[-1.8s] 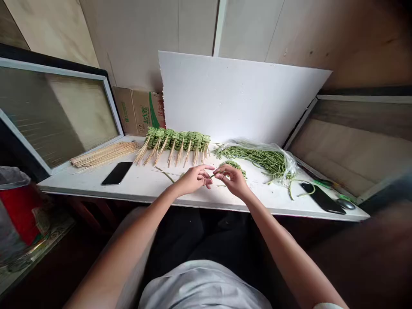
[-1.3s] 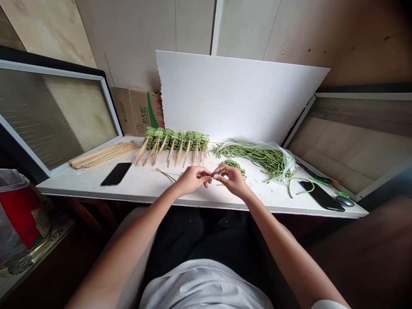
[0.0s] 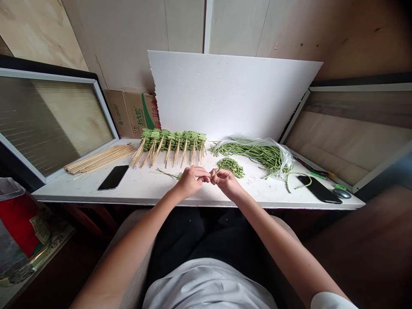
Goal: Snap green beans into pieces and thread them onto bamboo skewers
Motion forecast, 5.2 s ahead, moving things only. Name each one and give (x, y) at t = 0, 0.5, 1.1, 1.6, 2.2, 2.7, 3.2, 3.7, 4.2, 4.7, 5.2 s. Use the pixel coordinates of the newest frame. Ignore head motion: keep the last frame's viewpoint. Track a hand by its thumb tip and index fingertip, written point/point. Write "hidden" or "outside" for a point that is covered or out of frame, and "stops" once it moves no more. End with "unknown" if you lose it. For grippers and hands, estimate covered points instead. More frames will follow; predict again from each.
left hand: (205, 176)/(211, 182) (210, 178)/(213, 182) (210, 177)/(212, 179) (210, 174)/(208, 176) (206, 175)/(211, 173) (209, 176)/(209, 168) (209, 176)/(210, 169) (207, 177)/(212, 173) (206, 175)/(205, 175) (208, 179)/(207, 179) (209, 181)/(209, 173)
right hand: (212, 180)/(213, 179) (213, 178)/(213, 178) (215, 173)/(217, 176) (223, 179)/(224, 181) (219, 172)/(218, 175) (214, 171)/(214, 173) (211, 175)/(213, 174) (211, 177)/(212, 178) (215, 173)/(217, 174) (218, 176)/(217, 182) (214, 175)/(213, 176)

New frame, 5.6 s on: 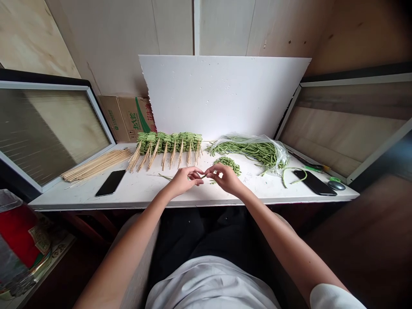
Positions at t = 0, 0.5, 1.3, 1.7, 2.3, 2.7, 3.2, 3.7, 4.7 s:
left hand: (205, 181)/(204, 175) (205, 178)/(204, 179) (201, 177)/(205, 182) (194, 172)/(197, 175) (199, 175)/(200, 176) (203, 180)/(205, 170) (201, 178)/(201, 177) (200, 180)/(203, 184) (197, 176)/(199, 176)
right hand: (206, 174)/(205, 175) (205, 176)/(206, 176) (207, 179)/(206, 182) (218, 169)/(220, 170) (215, 173)/(213, 176) (204, 178)/(204, 179) (205, 177)/(207, 176) (205, 179)/(205, 182) (215, 178)/(214, 179)

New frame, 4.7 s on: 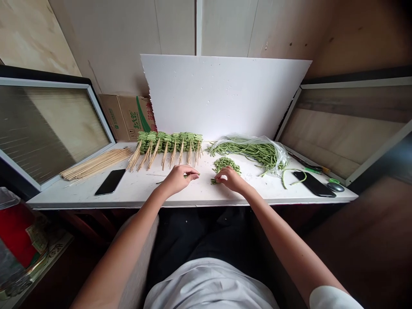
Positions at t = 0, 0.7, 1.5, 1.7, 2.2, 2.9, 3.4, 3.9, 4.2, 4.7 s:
left hand: (198, 175)/(200, 176) (203, 179)/(206, 169) (202, 175)/(204, 180) (200, 177)/(203, 184) (200, 174)/(202, 180) (202, 174)/(203, 180) (202, 174)/(202, 179) (200, 173)/(202, 174) stops
right hand: (216, 177)/(214, 179) (204, 176)/(204, 177) (209, 174)/(206, 178) (207, 176)/(206, 180) (205, 176)/(205, 176) (209, 172)/(209, 173) (213, 177)/(213, 179) (216, 191)/(217, 187) (218, 191)/(217, 191) (215, 178)/(216, 180)

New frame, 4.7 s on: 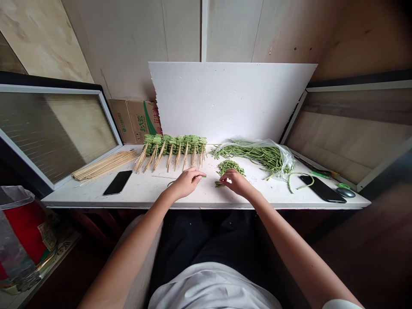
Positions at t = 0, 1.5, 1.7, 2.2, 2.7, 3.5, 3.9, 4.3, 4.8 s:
left hand: (202, 176)/(207, 177) (206, 179)/(209, 187) (207, 178)/(208, 184) (204, 175)/(204, 176) (205, 180)/(206, 179) (206, 177)/(207, 177) (204, 178)/(208, 185) (198, 173)/(200, 177) (201, 179)/(203, 181)
right hand: (219, 181)/(220, 183) (211, 182)/(212, 183) (211, 183)/(212, 185) (219, 178)/(217, 180) (214, 175)/(213, 179) (210, 178)/(210, 176) (212, 180)/(210, 184) (214, 177)/(215, 177) (218, 179)/(218, 180)

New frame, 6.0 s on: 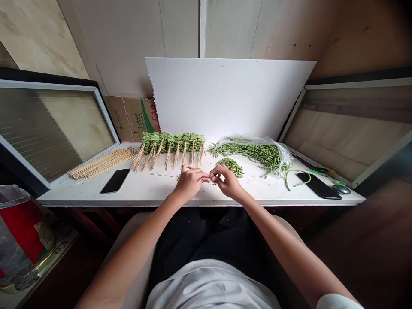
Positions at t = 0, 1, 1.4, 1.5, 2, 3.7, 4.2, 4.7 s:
long green bean: (202, 179) (194, 177) (196, 178) (196, 178) (201, 173) (190, 174) (191, 175) (201, 171)
left hand: (209, 177)/(209, 180) (205, 178)/(206, 178) (206, 181)/(206, 180) (206, 182)/(207, 178) (206, 176)/(206, 174) (200, 172)/(200, 176) (201, 176)/(201, 178) (205, 173)/(201, 159)
right hand: (211, 176)/(211, 179) (216, 177)/(215, 178) (218, 169)/(215, 171) (215, 170)/(213, 172) (210, 173)/(210, 173) (215, 174)/(215, 177) (209, 173)/(214, 177) (206, 171)/(207, 176)

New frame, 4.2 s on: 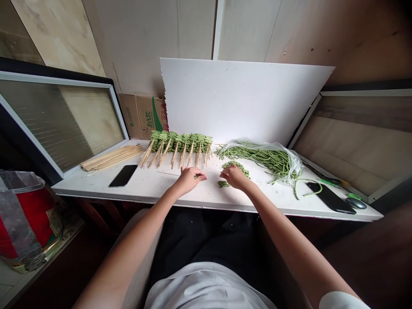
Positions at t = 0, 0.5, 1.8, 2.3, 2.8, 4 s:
long green bean: (197, 176) (209, 172) (214, 176) (214, 178) (214, 174) (201, 173)
left hand: (207, 177)/(207, 180) (212, 175)/(209, 161) (217, 176)/(216, 178) (214, 177)/(213, 182) (215, 174)/(214, 175) (209, 170)/(206, 171)
right hand: (216, 175)/(220, 180) (214, 173)/(213, 178) (220, 173)/(217, 178) (216, 174)/(216, 178) (219, 173)/(216, 176) (236, 166)/(234, 166)

